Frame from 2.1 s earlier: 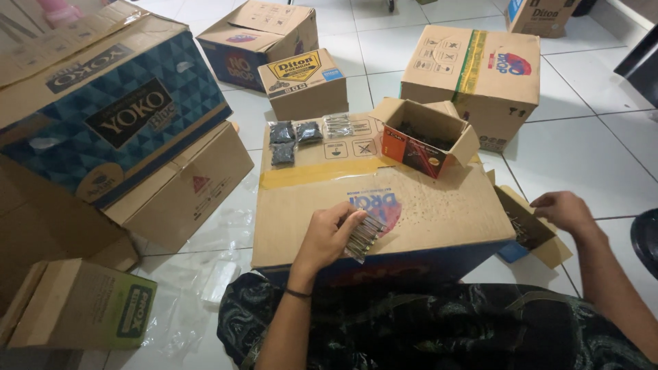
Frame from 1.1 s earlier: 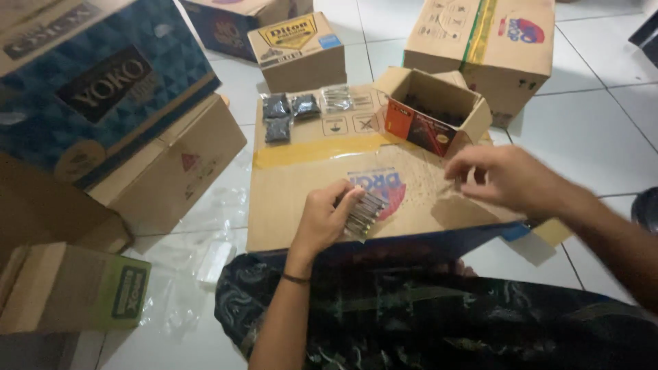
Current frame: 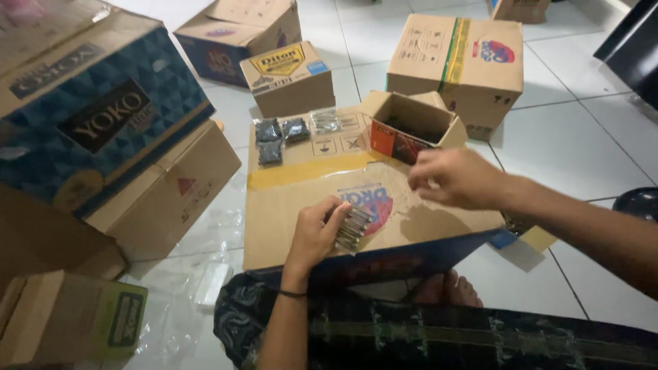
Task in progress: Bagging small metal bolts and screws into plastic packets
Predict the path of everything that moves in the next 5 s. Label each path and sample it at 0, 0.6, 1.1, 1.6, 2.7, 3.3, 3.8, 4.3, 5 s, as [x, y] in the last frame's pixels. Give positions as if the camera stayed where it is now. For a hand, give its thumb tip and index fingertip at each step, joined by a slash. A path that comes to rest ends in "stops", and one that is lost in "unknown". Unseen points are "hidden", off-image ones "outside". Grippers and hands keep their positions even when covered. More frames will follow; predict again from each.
silver bolt: [416, 189] [368, 180] [381, 164] [371, 182] [367, 171] [366, 178] [362, 206] hidden hidden
right hand: [419, 197]/[415, 189] [373, 199]/[364, 193] [387, 158]/[379, 153] [378, 188]/[368, 187] [373, 188]/[374, 191] [373, 198]/[372, 192] [369, 201]/[363, 198] [370, 216]/[370, 209] [374, 207]/[373, 191]

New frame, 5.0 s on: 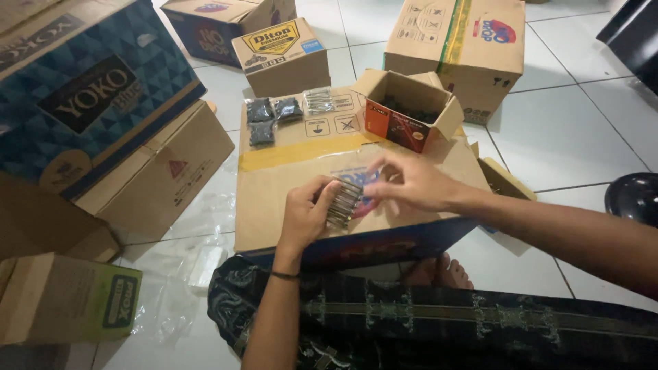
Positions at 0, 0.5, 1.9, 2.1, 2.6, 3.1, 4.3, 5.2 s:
clear packet of silver bolts: [344, 201] [358, 193] [358, 183] [364, 186] [358, 186] [364, 191] stops
silver bolt: hidden hidden hidden hidden hidden hidden [502, 139] [369, 147]
left hand: [338, 182]/[342, 189] [355, 187]/[355, 176] [346, 172]/[342, 162] [351, 170]/[346, 161] [345, 171]/[346, 163] [350, 176]/[352, 174] [355, 185]/[352, 174] [363, 194]/[355, 174]
right hand: [368, 189]/[368, 172] [367, 178]/[359, 185] [371, 167]/[361, 160] [378, 168]/[370, 156] [370, 174]/[368, 151] [509, 173]/[501, 182] [503, 131]/[505, 130] [381, 137]/[376, 126]

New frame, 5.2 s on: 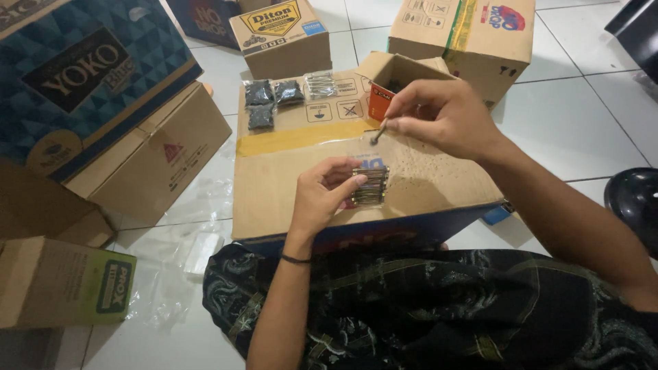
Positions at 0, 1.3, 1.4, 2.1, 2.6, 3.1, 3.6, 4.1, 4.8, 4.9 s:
clear packet of silver bolts: [369, 185] [366, 186] [367, 185] [364, 182] [367, 182] [370, 189] [366, 178] [353, 164] [295, 37] [301, 44]
silver bolt: [378, 134] [370, 171] [372, 170] hidden hidden hidden hidden hidden hidden hidden
left hand: [368, 183]/[361, 162] [362, 180]/[356, 161] [361, 178]/[355, 161] [354, 169]/[349, 157] [356, 167]/[350, 155] [359, 174]/[358, 165] [349, 181]/[359, 179] [350, 166]/[343, 156] [296, 43]/[294, 39] [300, 51]/[304, 55]
right hand: [391, 124]/[386, 111] [382, 175]/[379, 172] [380, 178]/[380, 171] [377, 170]/[373, 161] [379, 167]/[376, 152] [386, 175]/[383, 166] [377, 178]/[374, 171] [373, 159]/[363, 154] [302, 34]/[309, 43] [306, 39]/[311, 41]

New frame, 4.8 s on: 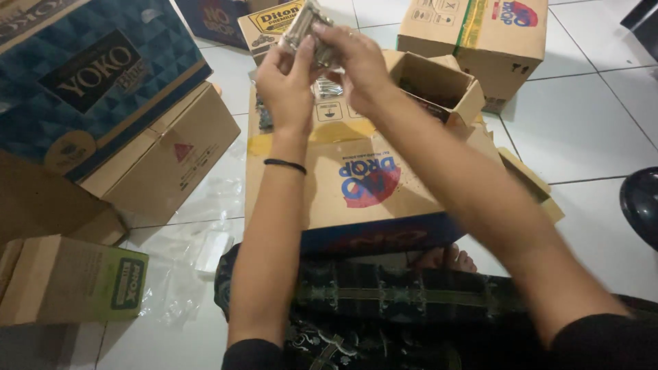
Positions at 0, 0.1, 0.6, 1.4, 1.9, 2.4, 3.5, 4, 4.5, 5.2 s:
clear packet of silver bolts: [308, 36] [314, 43] [340, 58] [335, 71] [333, 79] hidden [362, 85] stops
left hand: [310, 42]/[308, 38] [314, 50]/[317, 54] [343, 107]/[343, 82] [344, 116]/[343, 94] [327, 103]/[328, 92] [303, 98]/[303, 95] [196, 243]/[179, 236] [203, 291]/[188, 268] [182, 285]/[165, 268] [329, 148]/[314, 110]
right hand: [316, 32]/[323, 41] [320, 37]/[324, 40] [345, 59]/[340, 65] [342, 97]/[356, 70] [320, 84]/[323, 72] [311, 78]/[325, 50] [380, 251]/[349, 200] [384, 246]/[351, 200] [384, 244]/[351, 199] [379, 209]/[355, 146]

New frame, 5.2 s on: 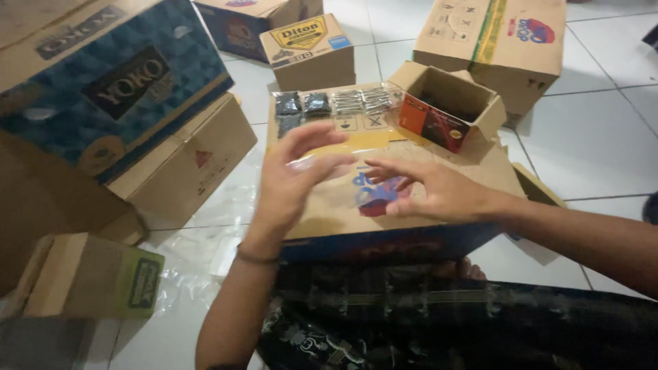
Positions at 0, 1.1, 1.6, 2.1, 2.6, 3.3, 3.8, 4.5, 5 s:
empty clear plastic packet: [314, 161] [183, 238] hidden hidden hidden hidden hidden hidden hidden
empty clear plastic packet: hidden hidden hidden hidden [327, 208] [415, 223] [421, 231] [412, 183] [415, 192]
left hand: [341, 158]/[328, 122] [183, 232]/[181, 230] [218, 233]/[209, 215] [209, 211]/[210, 215] [322, 206]/[321, 209] [412, 236]/[411, 226] [417, 234]/[417, 225] [391, 173]/[384, 170] [433, 219]/[415, 164]
right hand: [388, 217]/[366, 157] [407, 206]/[409, 211] [405, 208]/[410, 212] [404, 206]/[408, 206] [415, 221]/[406, 196] [419, 243]/[420, 235] [425, 245]/[427, 236] [456, 165]/[470, 132] [444, 176]/[441, 172]

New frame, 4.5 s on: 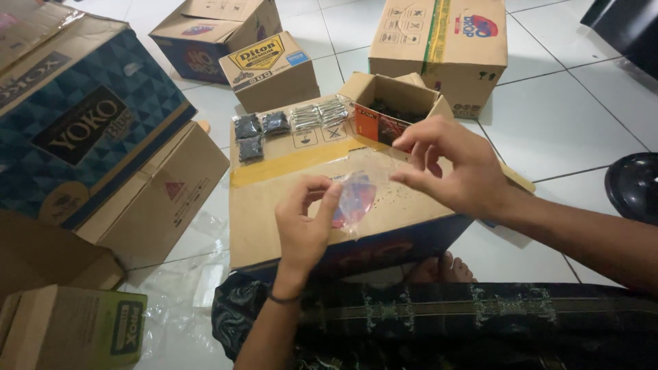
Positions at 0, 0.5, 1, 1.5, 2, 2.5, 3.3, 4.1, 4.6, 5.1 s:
empty clear plastic packet: [357, 195] [363, 203] [362, 214] [353, 232] [342, 224] [339, 211] [335, 163] stops
left hand: [339, 187]/[332, 185] [385, 226]/[362, 175] [359, 248]/[357, 204] [352, 258]/[350, 209] [325, 226]/[321, 217] [329, 234]/[321, 214] [346, 175]/[338, 160] [339, 161]/[329, 148] stops
right hand: [393, 174]/[399, 142] [384, 186]/[380, 182] [385, 241]/[370, 227] [389, 246]/[358, 237] [384, 230]/[350, 222] [385, 204]/[349, 200] [491, 143]/[489, 152] [482, 196]/[490, 196] [483, 196]/[490, 197] [483, 194]/[485, 194]

